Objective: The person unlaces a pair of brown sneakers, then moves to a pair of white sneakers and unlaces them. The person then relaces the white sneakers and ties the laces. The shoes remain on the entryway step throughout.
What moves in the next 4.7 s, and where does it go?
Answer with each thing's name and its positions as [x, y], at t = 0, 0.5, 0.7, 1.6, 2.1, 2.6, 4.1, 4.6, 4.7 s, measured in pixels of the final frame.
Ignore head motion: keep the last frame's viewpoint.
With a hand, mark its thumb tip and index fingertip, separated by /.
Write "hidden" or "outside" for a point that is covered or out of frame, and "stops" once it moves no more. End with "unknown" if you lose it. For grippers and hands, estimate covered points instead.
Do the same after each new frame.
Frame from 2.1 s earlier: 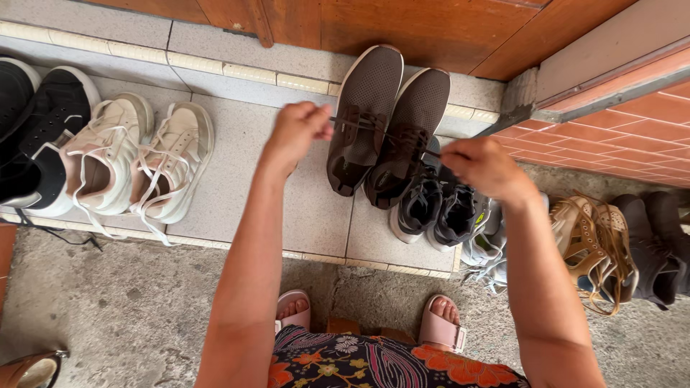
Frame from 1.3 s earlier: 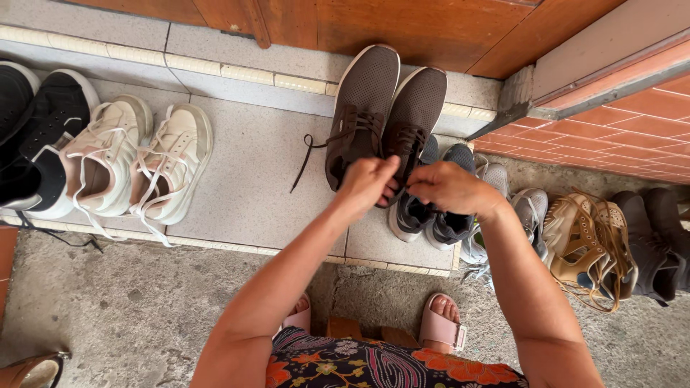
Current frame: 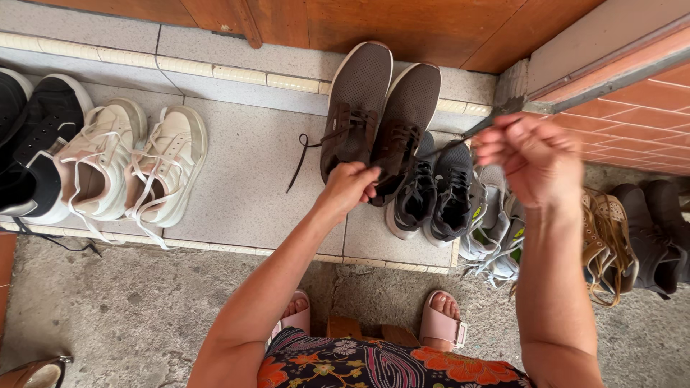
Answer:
left hand: [376, 171]/[376, 185] [373, 144]/[361, 140] [370, 140]/[365, 135] [365, 141]/[368, 129] [366, 139]/[372, 127] [369, 139]/[369, 130] [71, 209]/[82, 232] [297, 161]/[295, 152] [314, 144]/[312, 123]
right hand: [527, 127]/[518, 123] [430, 134]/[424, 128] [380, 136]/[378, 130] [375, 135]/[378, 132] [381, 123]/[379, 121] [384, 123]/[382, 110] [367, 151]/[385, 133] [365, 152]/[365, 129] [363, 149]/[357, 125]

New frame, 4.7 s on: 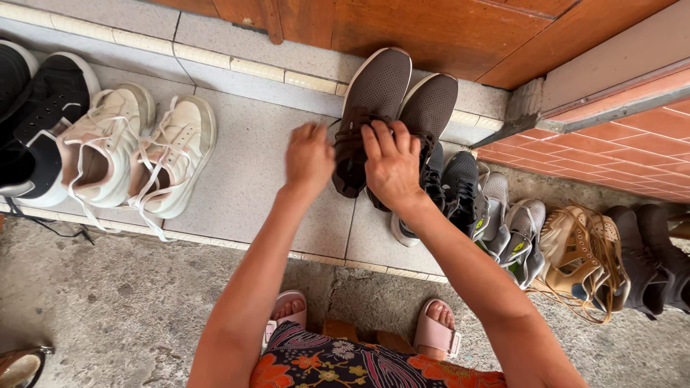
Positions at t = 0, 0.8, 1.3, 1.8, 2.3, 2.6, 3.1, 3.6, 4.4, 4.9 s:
left hand: [325, 145]/[324, 125] [332, 135]/[333, 135] [300, 108]/[298, 122] [253, 90]/[257, 102] [245, 86]/[252, 99] [265, 97]/[272, 111] [268, 111]/[251, 106] [346, 160]/[340, 166] [351, 133]/[350, 133] [349, 126]/[347, 129]
right hand: [375, 153]/[372, 128] [373, 146]/[365, 128] [371, 150]/[367, 136] [356, 159]/[354, 152] [333, 208]/[336, 177] [325, 180]/[322, 176] [347, 173]/[342, 170] [351, 166]/[348, 166] [367, 141]/[365, 126] [368, 136]/[362, 124]

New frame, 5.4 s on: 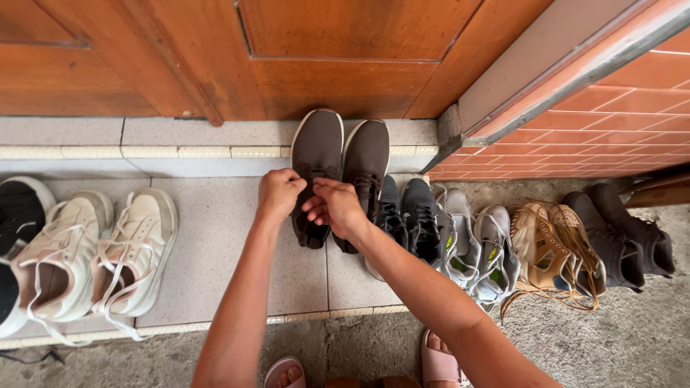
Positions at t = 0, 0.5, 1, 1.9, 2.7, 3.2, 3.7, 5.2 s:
left hand: [303, 180]/[301, 180] [304, 183]/[301, 184] [318, 218]/[296, 203] [313, 210]/[301, 207] [302, 208]/[299, 206] [312, 222]/[301, 209] [329, 230]/[329, 239] [332, 235]/[329, 236]
right hand: [320, 186]/[312, 178] [314, 189]/[308, 183] [325, 188]/[322, 193] [537, 199]/[533, 210] [345, 208]/[355, 206] [342, 233]/[347, 233] [330, 255]/[329, 253] [346, 211]/[344, 204]

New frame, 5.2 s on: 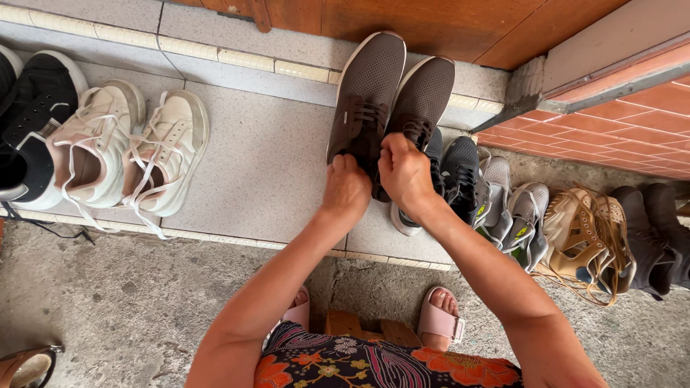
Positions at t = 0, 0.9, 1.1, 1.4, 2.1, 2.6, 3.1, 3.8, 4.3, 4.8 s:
brown sneaker (left shoe): [364, 106] [367, 105] [369, 102] [364, 107] [362, 109] [350, 111] [347, 117] [275, 136] [216, 154] [189, 178]
brown sneaker (right shoe): [415, 120] [415, 120] [415, 120] [415, 120] [411, 126] [399, 123] [398, 130] [325, 156] [265, 176] [249, 193]
left hand: [359, 175]/[355, 176] [349, 154]/[345, 149] [347, 150]/[331, 136] [339, 161]/[324, 135] [327, 158]/[328, 151] [324, 164]/[323, 157] [381, 179]/[352, 161] [297, 197]/[294, 196] [234, 199]/[237, 199] [220, 207]/[217, 200]
right hand: [383, 152]/[383, 144] [371, 172]/[367, 154] [361, 182]/[355, 170] [363, 159]/[379, 158] [401, 174]/[422, 166] [407, 165]/[419, 148] [393, 178]/[417, 173] [335, 201]/[348, 193] [318, 217]/[324, 203] [325, 231]/[330, 214]

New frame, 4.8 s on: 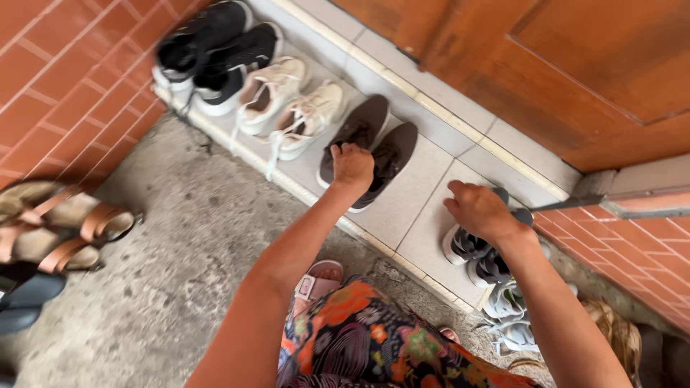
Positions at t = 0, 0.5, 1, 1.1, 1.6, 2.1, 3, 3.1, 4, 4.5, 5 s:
brown sneaker (left shoe): [354, 135] [351, 153] [351, 153] [351, 153] [351, 153] [351, 153] [351, 153] [352, 141] [354, 136] [342, 139] [351, 137]
brown sneaker (right shoe): [386, 164] [379, 174] [379, 174] [379, 174] [379, 174] [379, 174] [379, 174] [379, 174] [379, 174] [371, 157] [376, 160]
pair of white sneakers: [290, 108] [290, 108] [290, 108] [290, 108] [290, 108] [290, 108] [290, 108] [290, 108] [290, 108] [290, 111] [301, 119]
left hand: [361, 164]/[358, 159] [261, 200]/[256, 189] [206, 295]/[197, 295] [202, 300]/[192, 299] [196, 302]/[184, 302] [238, 279]/[226, 279] [333, 177]/[329, 154] [347, 183]/[343, 153] [336, 143]/[325, 139] [283, 120]/[263, 103] [290, 125]/[285, 124]
right hand: [447, 203]/[454, 194] [412, 213]/[419, 196] [242, 272]/[254, 259] [245, 269]/[257, 257] [240, 273]/[253, 258] [248, 250]/[259, 226] [246, 256]/[249, 243] [233, 259]/[239, 244] [245, 260]/[249, 237] [336, 179]/[345, 175] [372, 194]/[377, 187]

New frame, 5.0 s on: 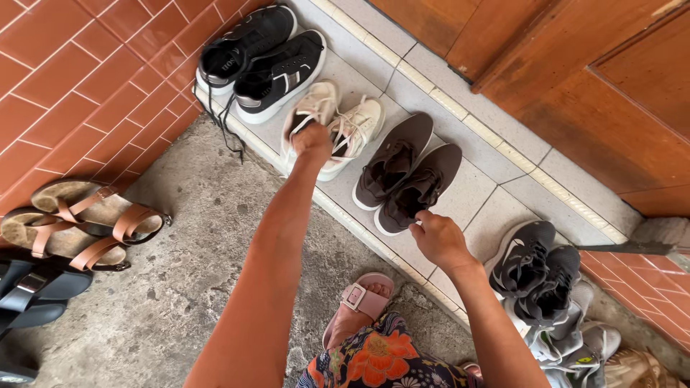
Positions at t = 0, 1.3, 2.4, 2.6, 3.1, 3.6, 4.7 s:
brown sneaker (left shoe): [392, 161] [327, 113] stops
brown sneaker (right shoe): [419, 189] [367, 134] [351, 141] stops
pair of white sneakers: [332, 129] [335, 199] [436, 195] [432, 197] [436, 195] [391, 203] [423, 195]
pair of dark grey running shoes: [535, 272] [535, 272] [535, 272] [526, 274] [553, 209] [446, 151] [519, 259]
left hand: [321, 137]/[315, 135] [315, 228]/[307, 218] [420, 201]/[419, 194] [428, 212]/[429, 200] [406, 197]/[399, 182] [376, 174]/[378, 176] [410, 207]/[404, 202]
right hand: [414, 227]/[418, 219] [380, 178]/[383, 169] [548, 277]/[558, 280] [520, 282]/[536, 291] [549, 245]/[550, 243] [459, 182]/[467, 182] [434, 219]/[454, 223]

